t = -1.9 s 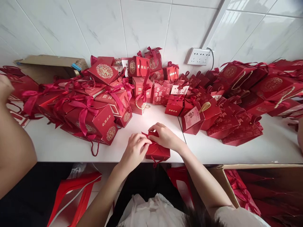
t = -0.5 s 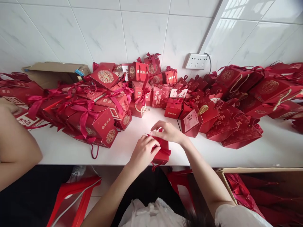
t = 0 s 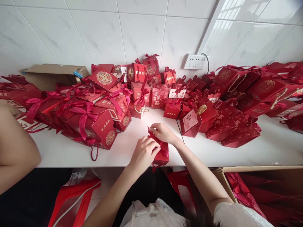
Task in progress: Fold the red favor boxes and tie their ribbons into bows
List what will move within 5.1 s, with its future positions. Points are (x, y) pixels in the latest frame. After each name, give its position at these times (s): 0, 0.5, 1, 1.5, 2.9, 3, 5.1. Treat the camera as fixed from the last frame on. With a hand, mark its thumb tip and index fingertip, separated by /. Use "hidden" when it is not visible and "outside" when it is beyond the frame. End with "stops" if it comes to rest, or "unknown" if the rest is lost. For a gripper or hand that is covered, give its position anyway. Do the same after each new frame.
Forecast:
red favor box with ribbon bow: (160, 152) (156, 149) (157, 150) (183, 137) hidden hidden hidden
left hand: (158, 147)/(159, 149) (149, 147)/(145, 150) (147, 145)/(143, 153) (145, 144)/(144, 149) (168, 151)/(170, 154) (169, 153)/(170, 156) (185, 166)/(191, 160)
right hand: (148, 129)/(149, 134) (163, 152)/(173, 158) (170, 146)/(174, 156) (199, 135)/(180, 134) unknown

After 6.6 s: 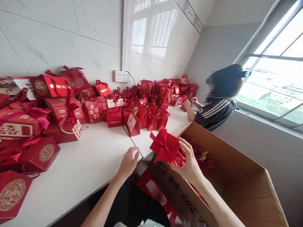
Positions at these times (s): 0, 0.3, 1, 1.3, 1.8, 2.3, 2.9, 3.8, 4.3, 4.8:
red favor box with ribbon bow: (166, 146) (176, 151) (150, 147) (140, 147) (139, 149) (138, 146) (140, 148) (187, 151) hidden hidden
red favor box with ribbon bow: (12, 194) (12, 194) (12, 194) (12, 194) (12, 194) (12, 194) (12, 194) (12, 194) (12, 194) outside
left hand: (138, 153)/(141, 150) (165, 145)/(164, 140) (148, 134)/(143, 135) (135, 138)/(134, 141) (136, 144)/(133, 150) (136, 143)/(132, 152) (134, 142)/(127, 151) (146, 147)/(145, 149) (132, 157)/(136, 156) (111, 202)/(112, 191)
right hand: (171, 160)/(178, 142) (181, 165)/(189, 145) (161, 159)/(160, 137) (149, 153)/(147, 136) (146, 138)/(150, 146) (136, 160)/(134, 155) (146, 159)/(145, 138) (193, 151)/(194, 148) (171, 145)/(172, 142) outside

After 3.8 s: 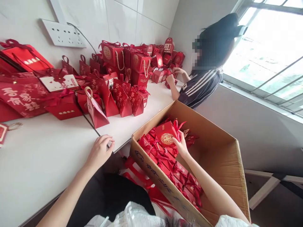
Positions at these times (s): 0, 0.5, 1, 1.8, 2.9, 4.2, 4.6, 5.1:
red favor box with ribbon bow: outside outside hidden outside (117, 144) hidden hidden hidden
left hand: (113, 142)/(114, 143) (91, 161)/(97, 157) outside/(47, 224) outside (76, 180)/(73, 183) (112, 154)/(113, 149) (91, 178)/(90, 159) unknown
right hand: (172, 136)/(173, 131) (145, 134)/(148, 130) unknown

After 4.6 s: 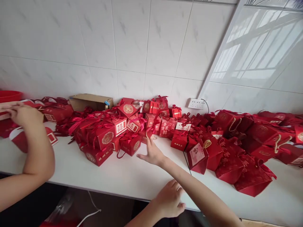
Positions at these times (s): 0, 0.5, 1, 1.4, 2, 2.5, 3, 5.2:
red favor box with ribbon bow: (131, 144) (130, 148) (149, 175) (152, 176) (158, 179) (159, 178) (160, 181) hidden
left hand: (186, 209)/(190, 189) (118, 163)/(120, 162) (142, 161)/(140, 157) (143, 165)/(139, 170) (151, 174)/(148, 174) (155, 167)/(150, 173) (152, 169)/(145, 178) (114, 147)/(102, 141)
right hand: (138, 155)/(141, 139) (132, 157)/(135, 140) (167, 161)/(164, 161) (156, 161)/(162, 170) (167, 176)/(169, 173) (160, 207)/(155, 194) (170, 170)/(174, 181) unknown

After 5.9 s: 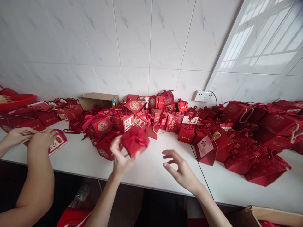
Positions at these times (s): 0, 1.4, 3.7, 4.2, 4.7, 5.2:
red favor box with ribbon bow: (135, 141) (188, 180) hidden hidden hidden hidden
red favor box with ribbon bow: (107, 148) (107, 148) (111, 144) (179, 188) outside outside
left hand: (137, 150)/(120, 137) (179, 166)/(171, 172) (116, 151)/(104, 144) (173, 202)/(172, 164) outside (213, 175)/(210, 166)
right hand: (166, 161)/(163, 156) (193, 167)/(196, 170) (252, 220)/(237, 204) (212, 213)/(197, 170) outside outside

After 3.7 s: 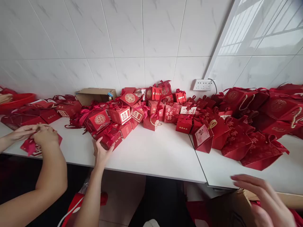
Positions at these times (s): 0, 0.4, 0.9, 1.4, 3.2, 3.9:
red favor box with ribbon bow: (110, 137) (173, 174) outside outside hidden hidden
red favor box with ribbon bow: (98, 120) (98, 120) hidden hidden (141, 139) (193, 167)
left hand: (114, 144)/(102, 137) (166, 186)/(165, 153) outside/(285, 207) (208, 162)/(206, 154) (136, 151)/(116, 127) (185, 164)/(187, 167)
right hand: (239, 200)/(226, 187) (200, 194)/(190, 157) outside outside (223, 192)/(227, 173) (194, 181)/(208, 157)

